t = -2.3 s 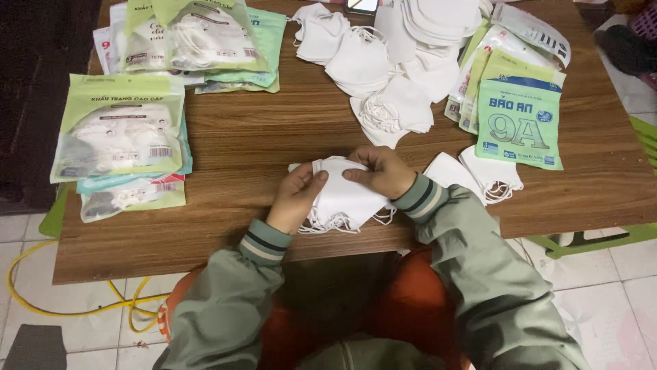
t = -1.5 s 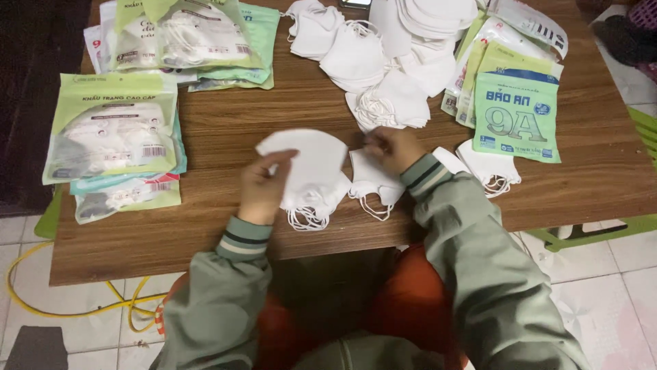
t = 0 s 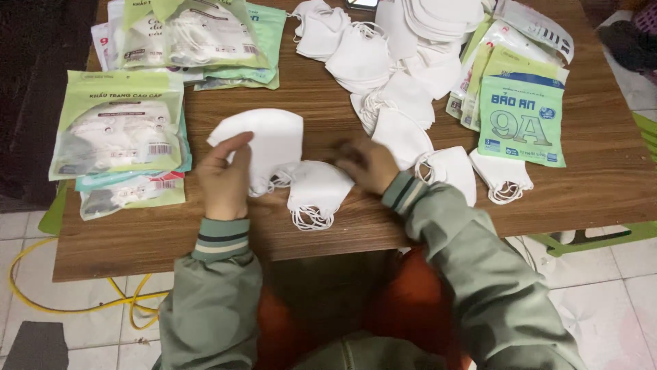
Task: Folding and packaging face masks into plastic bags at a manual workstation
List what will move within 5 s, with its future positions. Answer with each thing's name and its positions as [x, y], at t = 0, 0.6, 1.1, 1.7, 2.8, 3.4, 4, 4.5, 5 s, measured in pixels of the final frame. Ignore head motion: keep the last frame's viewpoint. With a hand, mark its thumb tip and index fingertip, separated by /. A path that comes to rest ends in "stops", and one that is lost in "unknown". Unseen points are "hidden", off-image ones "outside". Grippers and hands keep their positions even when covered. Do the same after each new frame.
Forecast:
stack of white face masks: [262, 144] [271, 148] [301, 161] [305, 164] [320, 169] [313, 166] [316, 172] stops
small bunch of white masks: [318, 191] [374, 157] [388, 146] [386, 155] stops
white face mask: hidden hidden hidden [389, 135] [388, 142] [387, 142] [343, 179] hidden hidden
left hand: [248, 150]/[249, 135] [257, 152]/[259, 137] [288, 160]/[292, 149] [299, 164]/[300, 153] [304, 155]/[309, 158] [299, 153]/[303, 156] [319, 163]/[321, 163] [307, 162]/[309, 163] [306, 158]/[311, 161]
right hand: [334, 162]/[339, 146] [389, 156]/[391, 134] [403, 146]/[406, 127] [399, 134]/[403, 125] [397, 143]/[402, 121] [395, 129]/[397, 121] [351, 159]/[353, 152] [381, 147]/[381, 133] [394, 152]/[399, 124]

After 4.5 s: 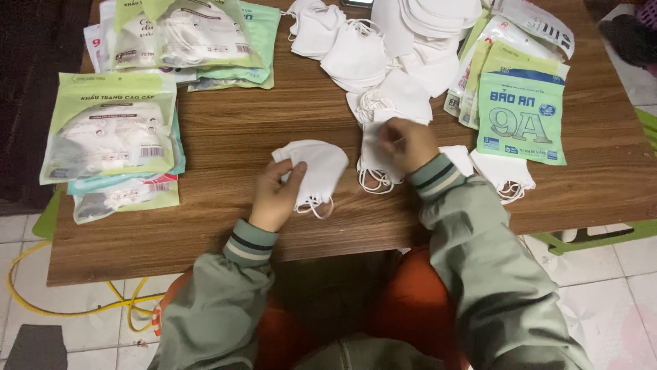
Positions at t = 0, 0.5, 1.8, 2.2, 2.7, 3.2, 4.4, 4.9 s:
stack of white face masks: [313, 173] [312, 173] [310, 173] [308, 178] [320, 187] [327, 189] [312, 175] [314, 184]
white face mask: hidden [383, 144] [381, 123] [346, 168] [336, 185] [337, 186] hidden hidden
white face mask: hidden hidden hidden hidden [395, 134] [395, 134] [386, 145] [341, 181]
left hand: [303, 165]/[304, 166] [301, 161]/[307, 163] [294, 159]/[299, 162] [301, 160]/[306, 161] [310, 165]/[319, 169] [319, 169]/[323, 173] [301, 159]/[302, 160] [306, 165]/[311, 166]
right hand: [378, 148]/[378, 134] [391, 153]/[396, 124] [414, 136]/[392, 144] [362, 167]/[356, 152] [344, 172]/[339, 158] [342, 175]/[334, 159] [393, 129]/[396, 123] [348, 161]/[348, 154]

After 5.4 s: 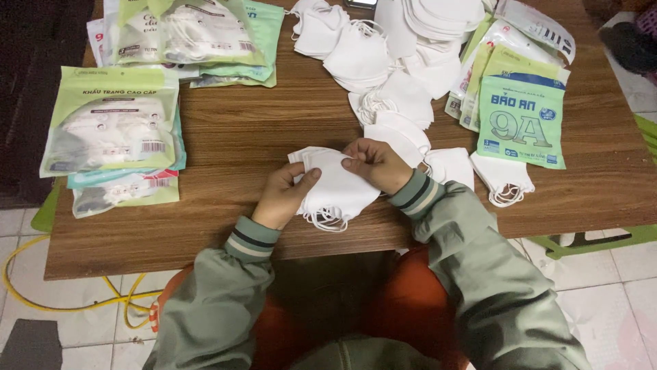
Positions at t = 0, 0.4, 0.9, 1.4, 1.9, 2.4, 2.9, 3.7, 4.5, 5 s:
stack of white face masks: [328, 187] [311, 167] [309, 169] [310, 169] [304, 168] [322, 186] [329, 185] [327, 185] [242, 128] [273, 145]
white face mask: [398, 135] [398, 135] [398, 135] [379, 147] [358, 153] [331, 185] [337, 183] hidden hidden hidden
small bunch of white masks: hidden hidden hidden hidden hidden hidden hidden hidden [279, 182] [321, 163]
left hand: [321, 170]/[323, 171] [294, 158]/[296, 157] [296, 154]/[299, 153] [296, 153]/[301, 154] [294, 157]/[296, 157] [314, 163]/[319, 164] [321, 166]/[322, 166] [314, 165]/[312, 166] [209, 126]/[208, 116] [240, 142]/[238, 120]
right hand: [344, 162]/[346, 159] [357, 157]/[358, 150] [386, 155]/[393, 132] [385, 154]/[394, 134] [384, 133]/[386, 124] [341, 167]/[343, 162] [340, 170]/[343, 161] [400, 137]/[407, 127] [302, 178]/[312, 150] [338, 167]/[340, 135]

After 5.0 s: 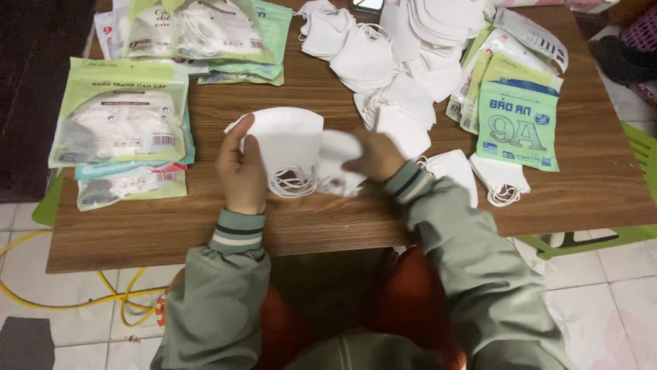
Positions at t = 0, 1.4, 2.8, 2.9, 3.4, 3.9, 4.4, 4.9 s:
stack of white face masks: [282, 144] [307, 167] [312, 166] [312, 167] [313, 175] [325, 178] [320, 172] [318, 171]
small bunch of white masks: [341, 160] [416, 134] stops
white face mask: hidden hidden [385, 133] [389, 131] [339, 171] [335, 175] hidden hidden
left hand: [250, 140]/[249, 118] [309, 153]/[307, 144] [293, 145]/[295, 149] [294, 147]/[295, 148] [308, 152]/[309, 153] [314, 157]/[312, 156] [302, 152]/[302, 151] [300, 150]/[301, 151]
right hand: [342, 168]/[344, 137] [369, 137]/[362, 126] [400, 132]/[405, 120] [404, 124]/[408, 116] [349, 160]/[350, 154] [340, 164]/[342, 160] [396, 143]/[406, 120] [395, 141]/[403, 126]

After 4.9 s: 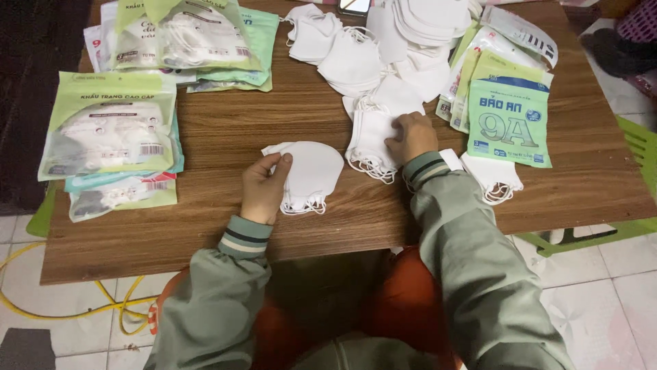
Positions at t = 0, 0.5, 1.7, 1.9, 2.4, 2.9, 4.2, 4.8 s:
stack of white face masks: [308, 175] [308, 174] [318, 183] [314, 179] [315, 178] [311, 178] [325, 183] [321, 183]
white face mask: [375, 134] [375, 137] [326, 179] hidden hidden hidden hidden hidden
white face mask: hidden hidden hidden hidden [372, 136] [377, 127] [329, 180] hidden
left hand: [289, 155]/[290, 155] [289, 155]/[289, 154] [307, 162]/[305, 161] [297, 161]/[296, 160] [296, 159]/[296, 159] [292, 156]/[293, 157] [307, 162]/[303, 162] [298, 161]/[293, 156]
right hand: [387, 141]/[395, 127] [389, 141]/[394, 128] [331, 171]/[330, 163] [362, 151]/[360, 136] [380, 144]/[389, 121] [399, 111]/[400, 107] [375, 145]/[388, 118] [395, 120]/[395, 108]

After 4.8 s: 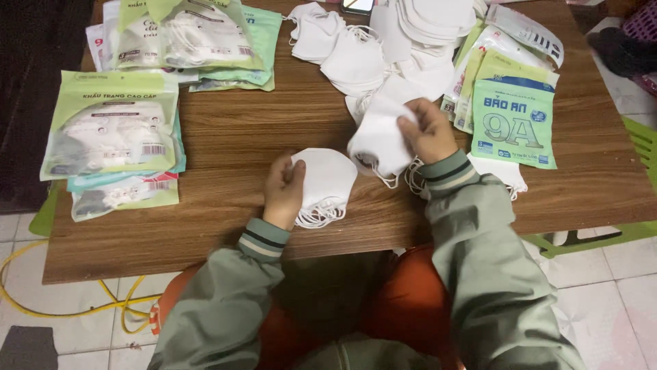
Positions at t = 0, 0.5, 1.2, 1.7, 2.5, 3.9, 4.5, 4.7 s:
stack of white face masks: [323, 183] [323, 189] [326, 185] [316, 179] [314, 181] [311, 178] stops
white face mask: [381, 136] [335, 181] [330, 179] hidden hidden hidden hidden hidden
white face mask: hidden hidden hidden hidden hidden [377, 140] [372, 143] [366, 157]
left hand: [300, 161]/[295, 155] [306, 161]/[310, 156] [320, 174]/[316, 154] [304, 166]/[308, 155] [309, 166]/[308, 157] [295, 152]/[300, 154] stops
right hand: [398, 120]/[399, 108] [341, 163]/[343, 158] [335, 181]/[334, 164] [389, 145]/[401, 125] [403, 112]/[407, 106] [385, 144]/[396, 121] [389, 122]/[394, 115] [366, 138]/[370, 125]

